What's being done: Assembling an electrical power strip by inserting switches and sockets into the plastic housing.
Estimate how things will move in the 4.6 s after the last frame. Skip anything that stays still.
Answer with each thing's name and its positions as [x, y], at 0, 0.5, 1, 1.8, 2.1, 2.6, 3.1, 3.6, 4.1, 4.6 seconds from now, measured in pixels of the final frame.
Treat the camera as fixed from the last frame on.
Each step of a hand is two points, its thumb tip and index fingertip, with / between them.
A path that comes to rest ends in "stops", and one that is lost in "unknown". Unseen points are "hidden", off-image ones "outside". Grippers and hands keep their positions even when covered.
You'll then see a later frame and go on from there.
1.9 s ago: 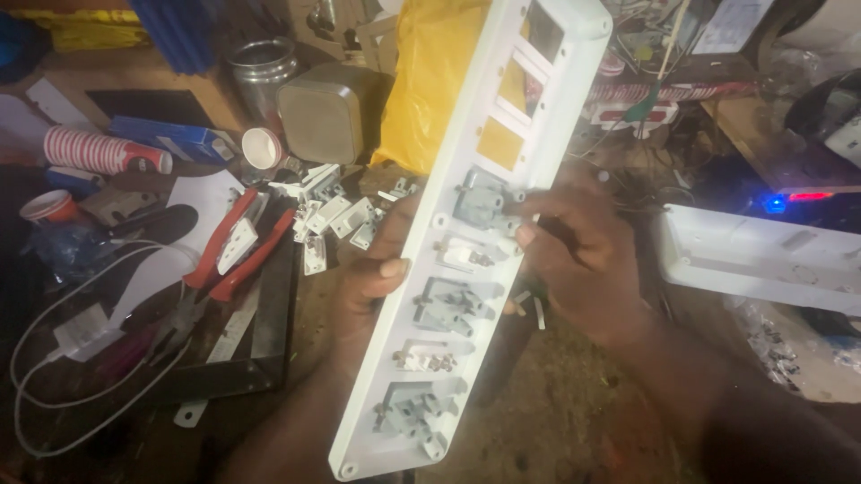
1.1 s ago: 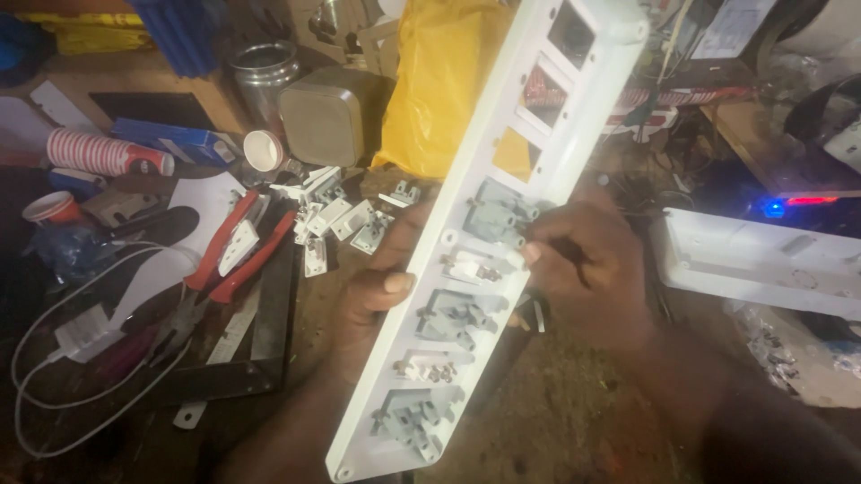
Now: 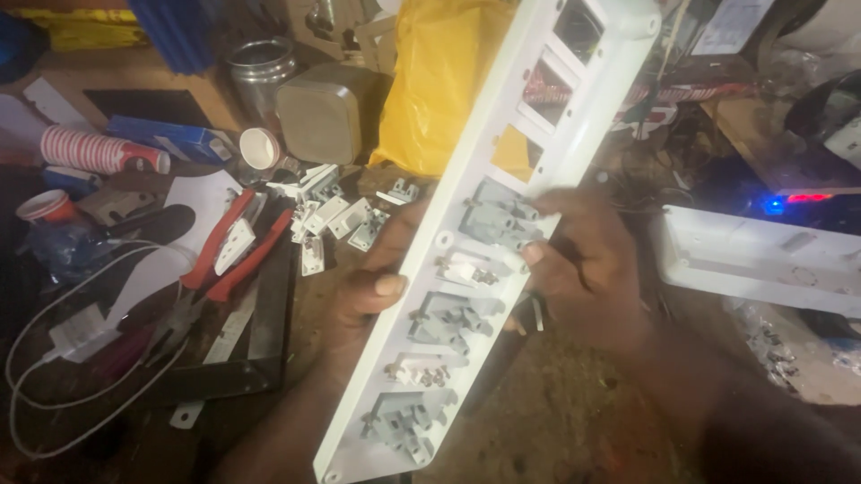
left hand: [397, 286]/[458, 200] [397, 288]/[458, 218] [406, 293]/[471, 217] [391, 289]/[455, 203] [387, 287]/[450, 199] [387, 286]/[447, 201] stops
right hand: [534, 249]/[533, 221] [537, 247]/[534, 225] [538, 244]/[539, 231] [524, 287]/[524, 245] [517, 288]/[528, 236] [511, 272]/[520, 240] [517, 270]/[527, 222] [514, 267]/[518, 235] [506, 264]/[514, 240] [506, 262]/[513, 240]

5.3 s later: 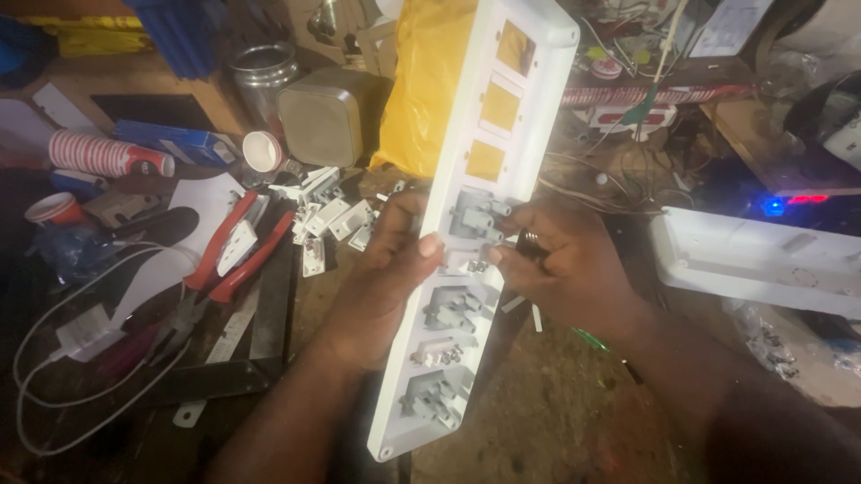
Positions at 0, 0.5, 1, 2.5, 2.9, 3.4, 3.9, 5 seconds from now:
white power strip faceplate with sockets and switches: [471, 237] [472, 230] [471, 234] [473, 238] [454, 225] [453, 226] [452, 227] [519, 258]
left hand: [436, 244]/[441, 213] [433, 230]/[442, 216] [437, 242]/[445, 211] [435, 238]/[449, 208] [420, 227]/[430, 194] [418, 228]/[427, 200] [420, 230]/[428, 199] [501, 328]/[493, 269]
right hand: [493, 256]/[490, 237] [500, 244]/[498, 227] [495, 245]/[492, 229] [491, 247]/[499, 233] [563, 185]/[553, 175] [543, 251]/[544, 239] [540, 248]/[538, 243] [529, 281]/[528, 261]

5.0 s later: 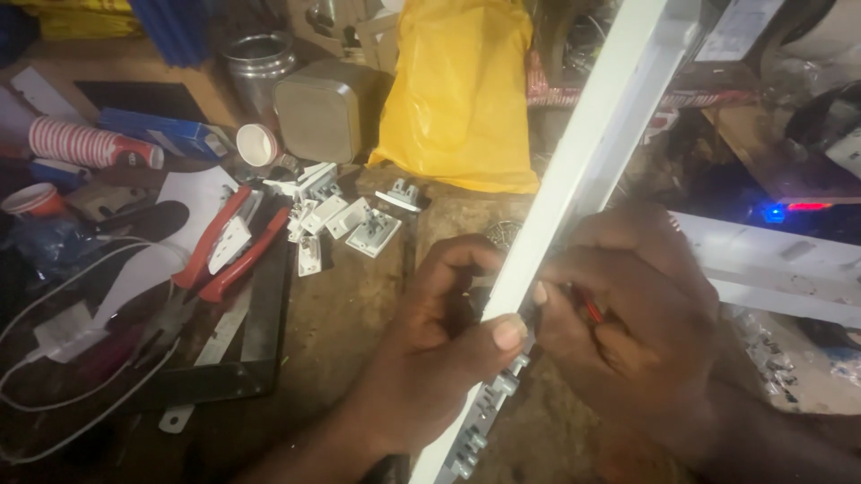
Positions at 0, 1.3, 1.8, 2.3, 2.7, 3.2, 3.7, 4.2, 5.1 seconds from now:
right hand: [545, 285]/[546, 265] [541, 273]/[551, 263] [538, 289]/[546, 259] [543, 306]/[552, 238] [549, 307]/[540, 242] [546, 308]/[550, 240] [554, 309]/[545, 229] [533, 324]/[532, 258] [545, 317]/[537, 234]

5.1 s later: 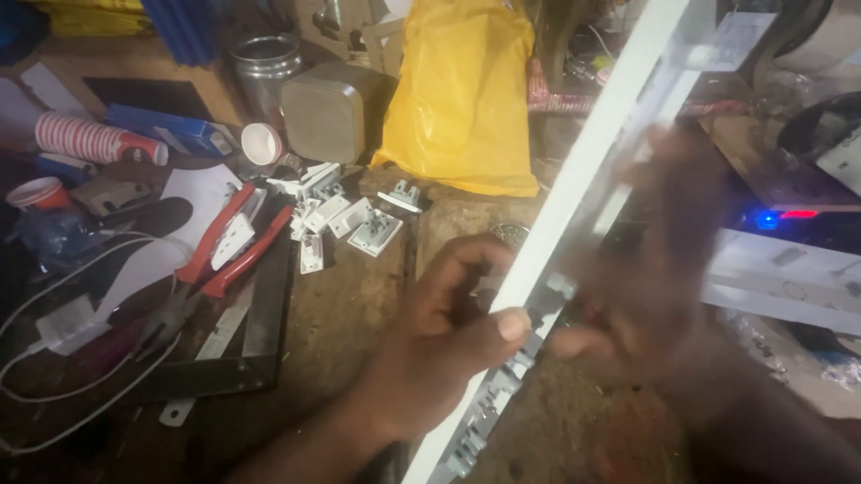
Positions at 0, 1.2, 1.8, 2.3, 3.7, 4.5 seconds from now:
white power strip faceplate with sockets and switches: [545, 262] [540, 261] [529, 253] stops
left hand: [512, 317]/[510, 267] [509, 310]/[511, 264] [506, 301]/[507, 258] stops
right hand: [549, 316]/[539, 234] [540, 302]/[547, 242] [539, 285]/[539, 247] [517, 327]/[525, 254] [504, 282]/[525, 246] [508, 279]/[524, 244]

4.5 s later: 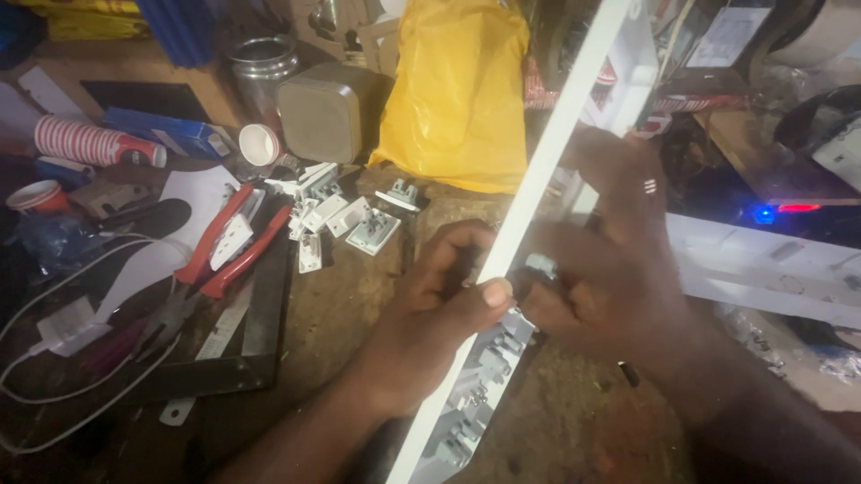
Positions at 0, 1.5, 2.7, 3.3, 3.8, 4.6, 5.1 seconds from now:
white power strip faceplate with sockets and switches: [519, 249] [469, 239] [355, 218] [384, 198] [401, 220] [385, 211] [389, 217]
green tester screwdriver: hidden hidden [512, 251] [529, 256] [554, 345] [543, 248] [486, 234]
left hand: [501, 294]/[500, 253] [442, 236]/[450, 195] [323, 181]/[345, 160] [391, 229]/[353, 170] [359, 262]/[402, 179] [402, 253]/[400, 191] [402, 254]/[401, 204]
right hand: [502, 275]/[517, 241] [562, 191]/[563, 150] [549, 299]/[534, 273] [492, 304]/[501, 287] [510, 313]/[477, 302] [536, 270]/[519, 211] [513, 271]/[516, 234]

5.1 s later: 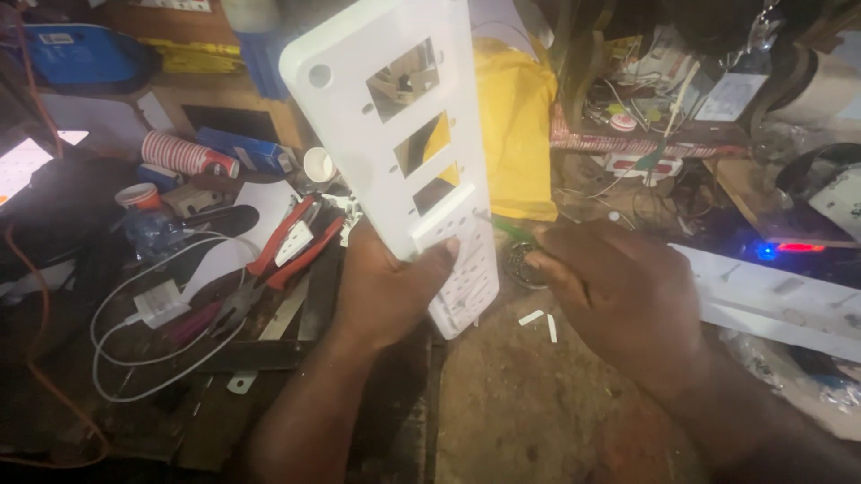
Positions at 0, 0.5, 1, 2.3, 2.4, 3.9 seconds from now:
left hand: [450, 246]/[451, 209] [454, 249]/[453, 195] [455, 249]/[450, 196] [452, 237]/[439, 195] [453, 238]/[442, 194] [454, 239]/[452, 198]
right hand: [538, 263]/[542, 233] [557, 266]/[545, 247] [563, 264]/[555, 257] [549, 281]/[531, 245] [547, 277]/[544, 267] [533, 269]/[526, 235]

